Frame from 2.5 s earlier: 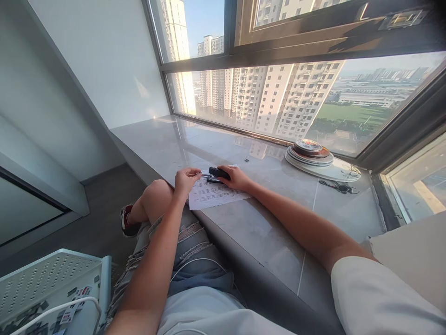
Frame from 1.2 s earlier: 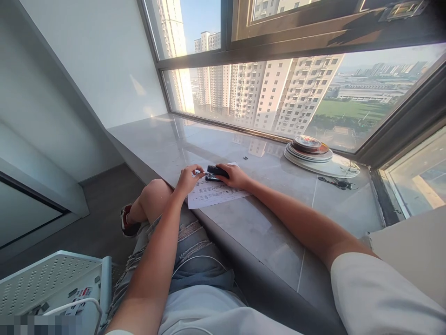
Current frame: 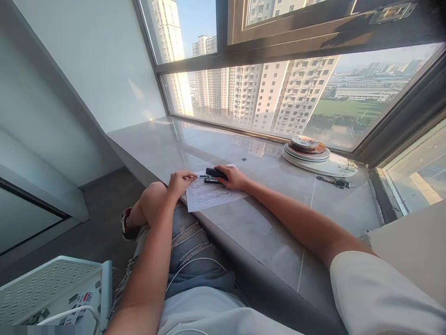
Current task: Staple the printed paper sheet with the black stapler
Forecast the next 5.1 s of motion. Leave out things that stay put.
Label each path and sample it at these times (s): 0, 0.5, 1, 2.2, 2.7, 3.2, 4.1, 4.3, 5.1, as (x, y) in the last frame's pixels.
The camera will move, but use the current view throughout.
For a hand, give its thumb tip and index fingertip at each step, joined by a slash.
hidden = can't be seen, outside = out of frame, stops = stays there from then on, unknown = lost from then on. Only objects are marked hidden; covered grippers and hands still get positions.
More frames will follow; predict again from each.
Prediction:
black stapler: (215, 175) (216, 175) (213, 178) (205, 178) (205, 178) (205, 178) (220, 174) (220, 175) (216, 177)
printed paper sheet: (213, 195) (213, 195) (214, 194) (206, 187) (200, 192) (225, 190) (217, 190) stops
left hand: (196, 178)/(198, 176) (209, 182)/(208, 170) (184, 177)/(189, 175) (164, 176)/(168, 173) (167, 176)/(171, 173) (210, 182)/(216, 175) (205, 166)/(202, 161) (201, 164)/(200, 161) (200, 178)/(208, 173)
right hand: (215, 178)/(213, 171) (215, 178)/(213, 171) (213, 182)/(215, 178) (208, 166)/(211, 161) (207, 170)/(206, 160) (233, 166)/(231, 163) (219, 177)/(222, 175) (217, 176)/(220, 172) (223, 166)/(217, 169)

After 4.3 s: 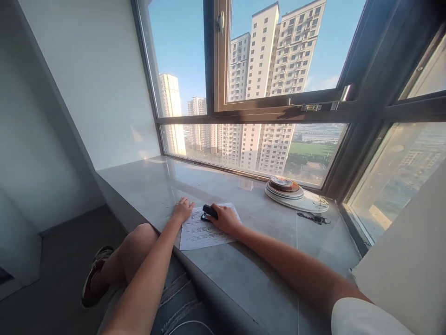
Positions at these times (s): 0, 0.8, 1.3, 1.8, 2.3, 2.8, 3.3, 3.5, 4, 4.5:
black stapler: (210, 214) (207, 216) (209, 215) (208, 215) (223, 198) (229, 199) stops
left hand: (193, 202)/(191, 199) (191, 217)/(199, 212) (190, 211)/(198, 210) (193, 217)/(199, 212) (202, 215)/(201, 211) (200, 215)/(203, 209) stops
right hand: (208, 215)/(211, 210) (213, 205)/(208, 207) (222, 207)/(217, 208) (216, 203)/(211, 202) (227, 198)/(223, 191) (235, 200)/(229, 194) stops

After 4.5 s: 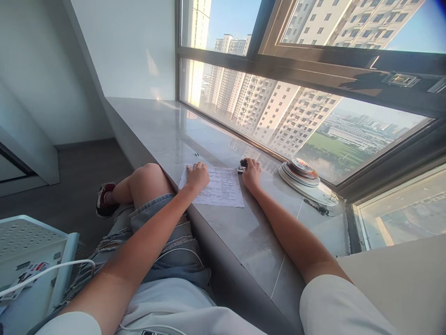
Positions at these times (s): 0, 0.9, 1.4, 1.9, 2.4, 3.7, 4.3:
black stapler: (243, 166) (236, 166) (233, 167) (249, 157) (216, 173) (213, 172) (218, 168)
left hand: (204, 171)/(208, 169) (205, 172)/(209, 169) (205, 172)/(209, 169) (205, 172)/(210, 173) (201, 165)/(205, 165) (191, 157)/(198, 161) (194, 164)/(197, 162)
right hand: (247, 170)/(241, 162) (238, 164)/(233, 161) (237, 170)/(227, 167) (248, 163)/(251, 153) (218, 173)/(215, 166) (218, 175)/(215, 171) (219, 172)/(220, 165)

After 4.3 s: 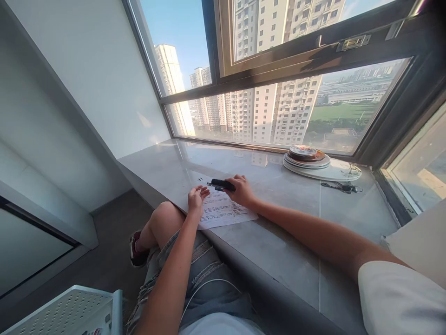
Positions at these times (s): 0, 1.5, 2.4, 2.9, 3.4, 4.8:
left hand: (200, 190)/(202, 186) (219, 190)/(213, 182) (220, 191)/(211, 184) (220, 192)/(210, 186) (221, 193)/(208, 190) (203, 196)/(204, 195)
right hand: (225, 188)/(223, 182) (221, 192)/(216, 189) (221, 192)/(216, 190) (220, 194)/(216, 193) (219, 194)/(215, 193) (252, 171)/(249, 171)

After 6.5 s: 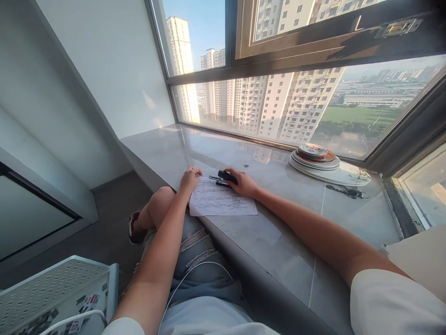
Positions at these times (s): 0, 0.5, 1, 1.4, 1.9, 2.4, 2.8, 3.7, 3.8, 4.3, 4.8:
black stapler: (226, 178) (228, 178) (227, 178) (226, 181) (226, 181) (226, 181) (227, 179) (247, 181) stops
printed paper sheet: (222, 198) (222, 198) (222, 198) (222, 198) (222, 198) (222, 198) (222, 198) (222, 198) (222, 198) (207, 194) (203, 194)
left hand: (198, 175)/(202, 177) (208, 178)/(209, 176) (212, 183)/(212, 178) (212, 183)/(215, 180) (212, 184)/(215, 181) (209, 188)/(209, 178) (217, 189)/(215, 172) (187, 185)/(193, 178) (187, 185)/(193, 179) (182, 183)/(184, 177) (180, 185)/(181, 180)
right hand: (227, 182)/(223, 173) (227, 182)/(223, 173) (226, 182)/(223, 173) (227, 185)/(222, 176) (226, 184)/(222, 176) (227, 184)/(221, 176) (226, 183)/(222, 174) (248, 166)/(247, 165) (246, 170)/(244, 168) (221, 173)/(218, 165) (217, 175)/(213, 163)

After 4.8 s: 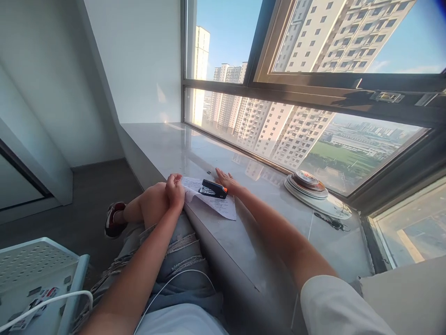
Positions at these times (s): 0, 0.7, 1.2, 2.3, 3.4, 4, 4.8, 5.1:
black stapler: (213, 189) (213, 189) (247, 178) (259, 192) (255, 203) (248, 199) (258, 191) (252, 184)
printed paper sheet: (208, 196) (225, 202) (224, 200) (224, 200) (217, 194) (219, 198) (225, 203) (227, 205)
left hand: (178, 183)/(181, 178) (215, 194)/(214, 186) (215, 194)/(214, 186) (212, 194)/(211, 185) (211, 192)/(208, 184) (226, 218)/(230, 185) (226, 209)/(229, 195) (224, 210)/(226, 200)
right hand: (216, 180)/(214, 169) (234, 173)/(230, 174) (246, 180)/(246, 177) (255, 195)/(253, 192) (251, 211)/(250, 203) (237, 205)/(238, 200) (249, 191)/(251, 187) (253, 188)/(252, 185)

